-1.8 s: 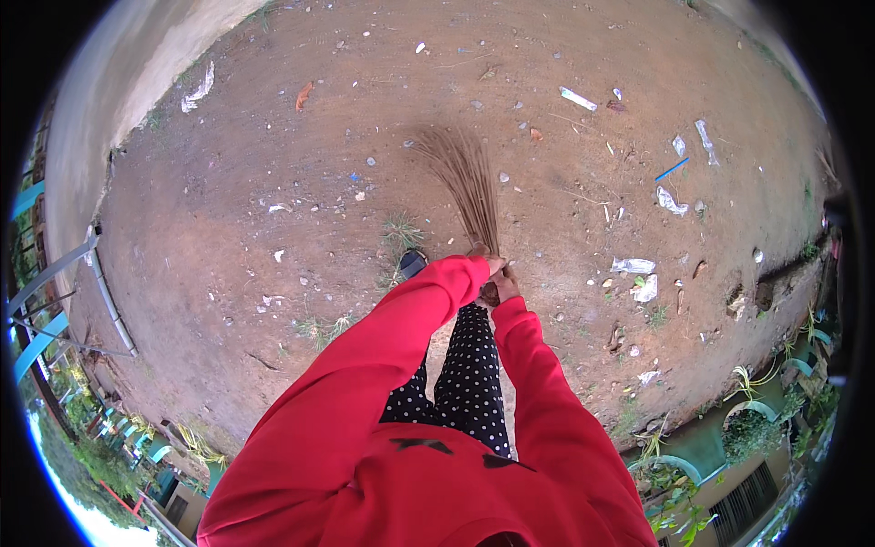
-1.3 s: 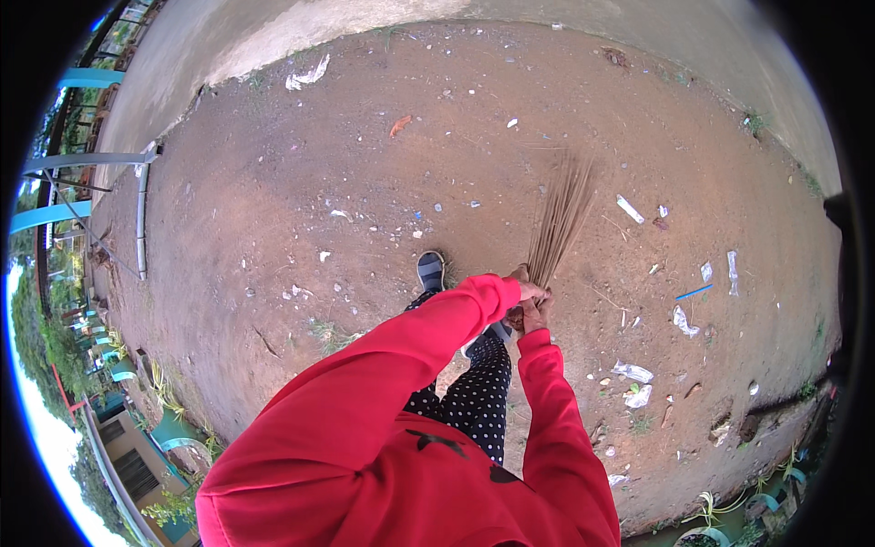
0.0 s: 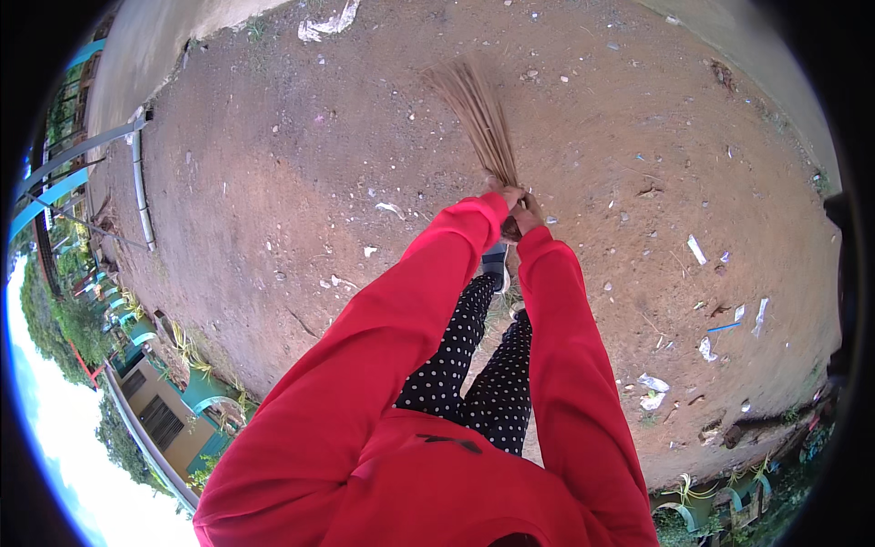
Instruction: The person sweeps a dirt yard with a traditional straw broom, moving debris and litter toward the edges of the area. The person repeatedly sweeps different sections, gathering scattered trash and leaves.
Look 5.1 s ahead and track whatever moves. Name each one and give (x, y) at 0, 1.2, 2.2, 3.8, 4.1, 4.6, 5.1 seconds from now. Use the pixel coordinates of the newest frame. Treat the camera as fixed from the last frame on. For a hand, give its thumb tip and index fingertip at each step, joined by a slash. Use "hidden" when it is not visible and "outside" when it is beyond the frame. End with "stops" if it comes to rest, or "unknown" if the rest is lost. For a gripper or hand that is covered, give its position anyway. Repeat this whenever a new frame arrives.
straw broom: (492, 148) (639, 301) (629, 335) (727, 170) (778, 208) (787, 188) (795, 180)
left hand: (523, 196)/(499, 185) (610, 343)/(603, 311) (588, 365)/(591, 338) (723, 229)/(706, 199) (761, 237)/(755, 206) (772, 212)/(766, 182) (788, 211)/(781, 179)
right hand: (505, 200)/(514, 190) (591, 348)/(614, 340) (567, 372)/(587, 366) (721, 223)/(720, 220) (759, 227)/(759, 233) (775, 206)/(773, 211) (783, 204)/(781, 206)

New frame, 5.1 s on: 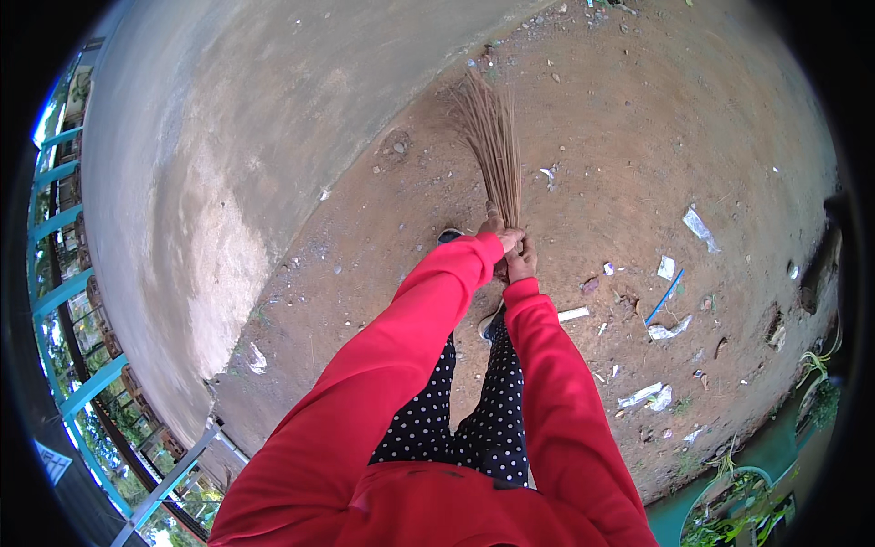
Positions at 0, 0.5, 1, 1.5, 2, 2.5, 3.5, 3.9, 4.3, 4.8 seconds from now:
straw broom: (500, 168) (509, 117) (546, 124) (504, 189) (523, 214) (537, 168) (652, 309) (534, 369) (713, 244) (644, 284)
long clear plastic sleeve: (700, 228) (700, 228) (700, 228) (700, 228) (700, 228) (700, 228) (700, 228) (700, 228) (737, 210) (745, 184)
small square clear packet: (666, 268) (666, 268) (666, 268) (666, 268) (666, 268) (666, 268) (666, 268) (666, 268) (702, 250) (739, 215)
left hand: (516, 235)/(482, 209) (511, 187)/(484, 153) (536, 189)/(514, 151) (521, 269)/(489, 243) (539, 301)/(514, 273) (545, 251)/(516, 207) (608, 315)/(625, 294) (603, 314)/(607, 298) (676, 249)/(693, 246) (618, 272)/(633, 269)
right hand: (498, 248)/(515, 232) (492, 190)/(505, 186) (516, 186)/(529, 188) (499, 273)/(510, 265) (530, 300)/(546, 294) (515, 258)/(541, 247) (601, 290)/(601, 282) (530, 320)/(512, 342) (656, 199)/(650, 236) (622, 230)/(598, 254)

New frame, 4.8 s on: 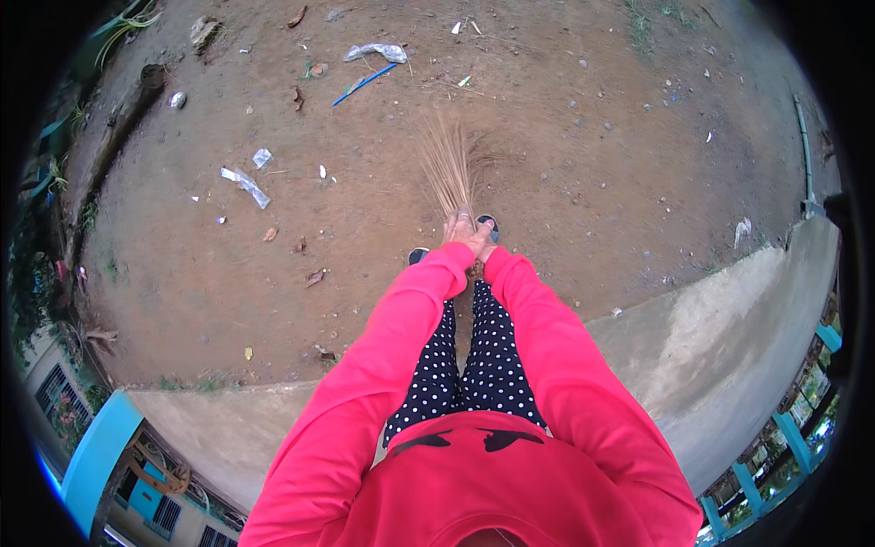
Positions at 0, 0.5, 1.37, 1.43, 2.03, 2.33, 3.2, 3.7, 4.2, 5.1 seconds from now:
straw broom: (454, 181) (501, 135) (404, 121) (426, 106) (393, 68) (495, 10) outside outside outside (351, 49)
twisted clear plastic wrapper: (379, 52) (379, 52) (340, 53) (337, 51) (322, 67) (311, 79) (311, 79) (311, 79) (311, 79) (301, 99)
left hand: (494, 225)/(467, 205) (480, 147)/(440, 139) (475, 153)/(433, 151) (490, 159)/(449, 145) (443, 76)/(409, 82) (499, 45)/(479, 42) outside outside outside (405, 49)/(387, 67)
right hand: (467, 242)/(485, 216) (481, 172)/(507, 158) (460, 162)/(456, 142) (471, 158)/(473, 136) (444, 112)/(447, 89) (498, 59)/(519, 46) (502, 7)/(515, 4) outside outside (389, 49)/(400, 40)

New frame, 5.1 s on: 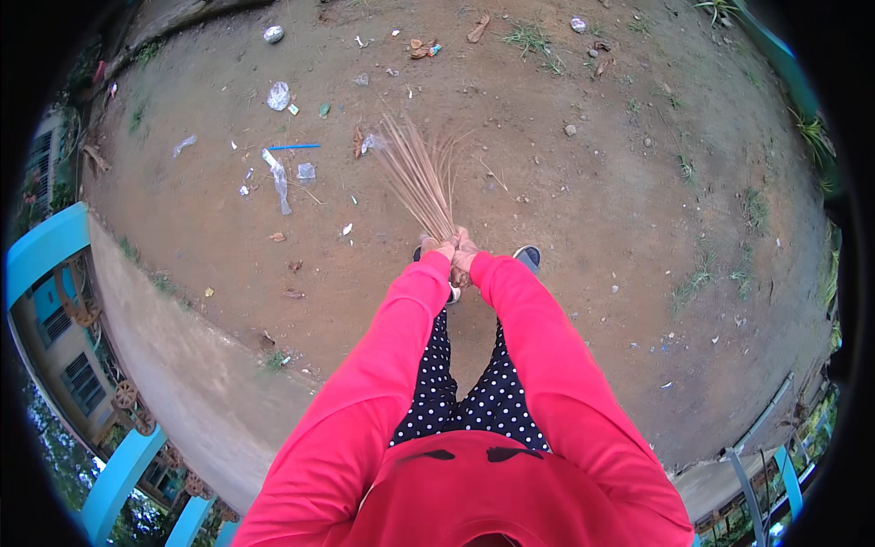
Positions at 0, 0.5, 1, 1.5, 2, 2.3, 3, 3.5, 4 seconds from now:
straw broom: (429, 196) (506, 211) (336, 148) (647, 160) (604, 103) (645, 97) (582, 59) (470, 7) (381, 30)
twisted clear plastic wrapper: (373, 142) (314, 173) stops
left hand: (469, 240)/(446, 233) (456, 268)/(441, 260) (391, 195)/(374, 200) (600, 185)/(584, 164) (613, 130)/(586, 127) (623, 124)/(600, 119) (589, 113)/(559, 104) (516, 45)/(494, 30) (452, 35)/(412, 45)
right hand: (453, 243)/(474, 221) (447, 259)/(477, 250) (377, 222)/(390, 181) (612, 199)/(631, 196) (618, 180)/(624, 156) (650, 162)/(665, 140) (582, 126)/(592, 112) (515, 73)/(524, 51) (460, 57)/(455, 45)

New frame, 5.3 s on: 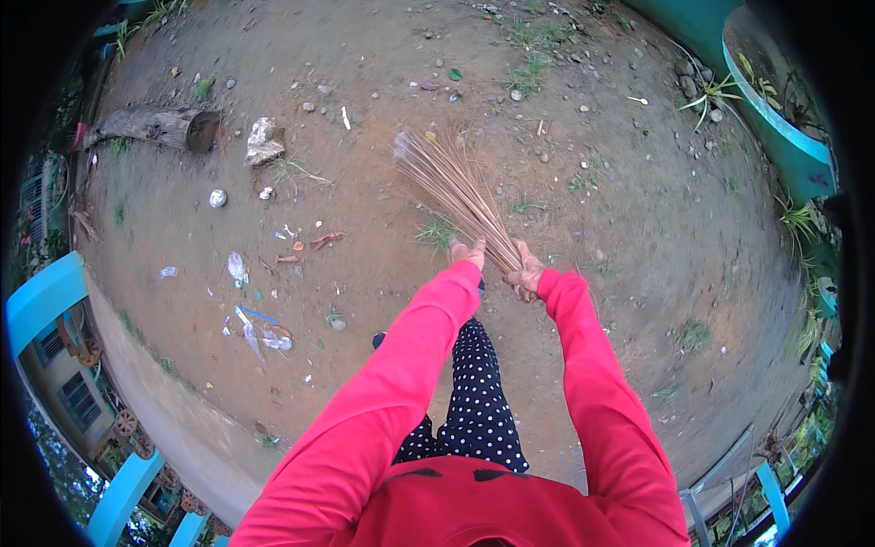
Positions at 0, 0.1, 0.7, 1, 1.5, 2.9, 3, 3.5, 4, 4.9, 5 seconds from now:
straw broom: (472, 209) (463, 207) (399, 185) (478, 155) (414, 114) (522, 8) (521, 15) (473, 23) (371, 47) (244, 204) (237, 206)
bluish clear plastic scrap: (403, 146) (371, 169) hidden hidden hidden hidden hidden hidden hidden hidden hidden
left hand: (492, 235)/(461, 223) (482, 239)/(451, 231) (440, 214)/(422, 222) (496, 219)/(476, 207) (441, 153)/(415, 152) (539, 51)/(515, 62) (526, 52)/(503, 63) (488, 59)/(462, 77) (425, 64)/(398, 87) (273, 179)/(278, 212) (265, 179)/(272, 213)
right hand: (506, 269)/(514, 237) (517, 283)/(518, 246) (461, 238)/(454, 203) (489, 248)/(509, 212) (448, 168)/(459, 141) (564, 62)/(567, 42) (531, 58)/(540, 47) (484, 75)/(498, 60) (420, 79)/(426, 58) (281, 195)/(286, 183) (273, 192)/(278, 183)

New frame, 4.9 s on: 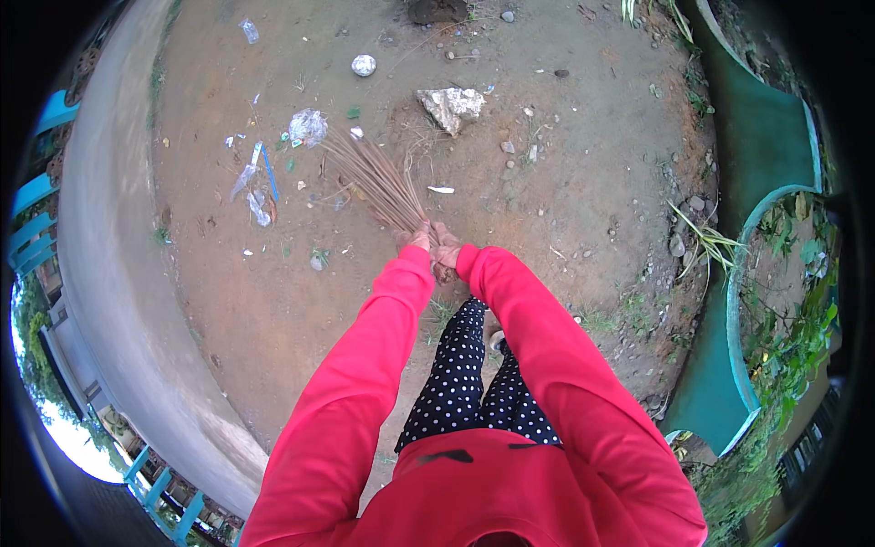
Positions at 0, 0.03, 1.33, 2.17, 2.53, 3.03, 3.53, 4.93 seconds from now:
straw broom: (390, 193) (384, 191) (709, 195) (616, 86) (688, 96) (658, 33) (624, 4) (484, 25)
left hand: (432, 226)/(400, 234) (429, 222)/(396, 230) (682, 212)/(665, 196) (645, 138)/(623, 130) (666, 113)/(650, 106) (640, 63)/(630, 58) (632, 44)/(619, 44) (529, 34)/(526, 53)
right hand: (426, 267)/(433, 237) (426, 262)/(430, 233) (684, 204)/(690, 214) (655, 156)/(650, 135) (670, 121)/(679, 123) (677, 80)/(681, 69) (684, 51)/(670, 34) (539, 54)/(527, 40)

